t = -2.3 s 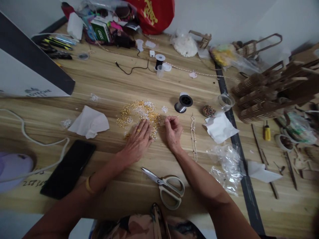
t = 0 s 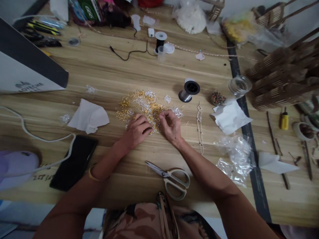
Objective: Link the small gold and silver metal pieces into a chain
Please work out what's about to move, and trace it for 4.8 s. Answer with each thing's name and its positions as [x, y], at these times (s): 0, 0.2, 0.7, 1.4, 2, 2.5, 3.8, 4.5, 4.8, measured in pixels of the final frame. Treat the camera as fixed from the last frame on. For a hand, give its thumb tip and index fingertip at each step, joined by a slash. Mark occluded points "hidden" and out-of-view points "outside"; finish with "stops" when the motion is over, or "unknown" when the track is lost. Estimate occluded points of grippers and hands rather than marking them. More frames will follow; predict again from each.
short chain of small metal links: [160, 115] [160, 115] [160, 115] [163, 113] [163, 113] [163, 113] [162, 115] [153, 123] [151, 124]
left hand: [153, 129]/[153, 129] [152, 128]/[151, 129] [153, 129]/[153, 130] [150, 126]/[150, 128] [148, 124]/[149, 126] [148, 125]/[148, 127] [156, 119]/[156, 121] [151, 124]/[152, 124] [149, 124]/[149, 125]
right hand: [160, 117]/[160, 118] [161, 116]/[160, 117] [161, 116]/[161, 118] [164, 113]/[164, 116] [163, 113]/[164, 116] [163, 113]/[164, 116] [163, 116]/[162, 118] [155, 125]/[154, 126] [152, 128]/[150, 126]

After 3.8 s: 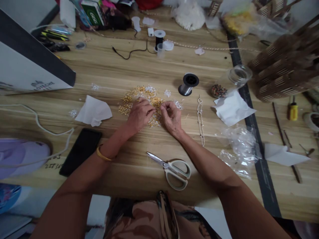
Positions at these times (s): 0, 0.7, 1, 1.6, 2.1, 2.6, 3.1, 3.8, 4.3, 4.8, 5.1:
short chain of small metal links: [161, 106] [152, 114] [150, 115] [150, 116] [149, 117] [149, 116] [149, 115] [155, 111] stops
left hand: [155, 111]/[156, 113] [151, 115]/[151, 115] [149, 115]/[149, 117] [149, 116]/[148, 118] [148, 117]/[149, 118] [147, 117]/[149, 118] [146, 116]/[148, 117] [144, 114]/[145, 115] [147, 119]/[149, 120] stops
right hand: [161, 107]/[161, 109] [154, 116]/[153, 117] [151, 118]/[150, 116] [151, 118]/[150, 118] [151, 119]/[149, 118] [151, 119]/[149, 118] [151, 118]/[149, 118] [156, 111]/[156, 113] stops

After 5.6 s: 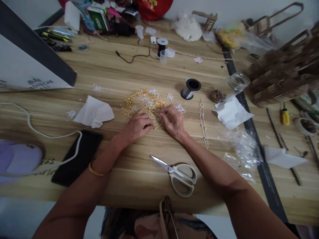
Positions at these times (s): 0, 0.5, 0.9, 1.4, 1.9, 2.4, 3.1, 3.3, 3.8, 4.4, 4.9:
left hand: [153, 126]/[152, 128] [153, 125]/[153, 127] [154, 125]/[153, 127] [149, 119]/[149, 121] [151, 122]/[152, 123] [152, 119]/[153, 121] [155, 122]/[154, 124] [153, 121]/[154, 123] [156, 129]/[155, 131] [155, 124]/[156, 126] [145, 116]/[146, 117]

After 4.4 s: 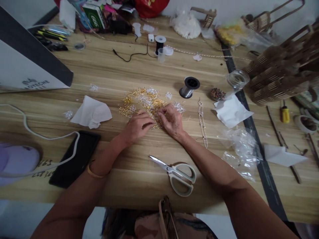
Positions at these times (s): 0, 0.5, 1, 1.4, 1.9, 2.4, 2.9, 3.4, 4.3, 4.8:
short chain of small metal links: [158, 113] [158, 113] [158, 112] [157, 111] [157, 112] [156, 113] [151, 118] [153, 117] [155, 115] [156, 114]
left hand: [154, 124]/[155, 126] [143, 116]/[144, 117] [144, 118]/[146, 119] [146, 118]/[149, 117] [142, 116]/[145, 116] [145, 116]/[148, 116] [150, 118]/[151, 120] [148, 115]/[148, 118] [147, 118]/[149, 119] [150, 119]/[152, 121]
right hand: [160, 113]/[159, 115] [160, 113]/[159, 115] [160, 112]/[159, 114] [159, 113]/[157, 114] [159, 112]/[158, 113] [159, 113]/[158, 115] [154, 118]/[153, 119] [155, 118]/[153, 119] [157, 115]/[156, 116] [157, 115]/[156, 116]

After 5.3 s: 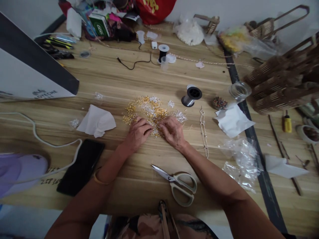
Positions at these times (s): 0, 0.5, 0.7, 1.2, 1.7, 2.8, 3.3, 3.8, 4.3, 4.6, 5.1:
left hand: [153, 129]/[154, 130] [150, 125]/[153, 125] [149, 124]/[152, 123] [150, 126]/[152, 127] [151, 127]/[152, 127] [150, 134]/[149, 136] [148, 129]/[149, 130] [150, 130]/[151, 132] [151, 129]/[151, 131] [148, 127]/[150, 127] [149, 126]/[151, 127]

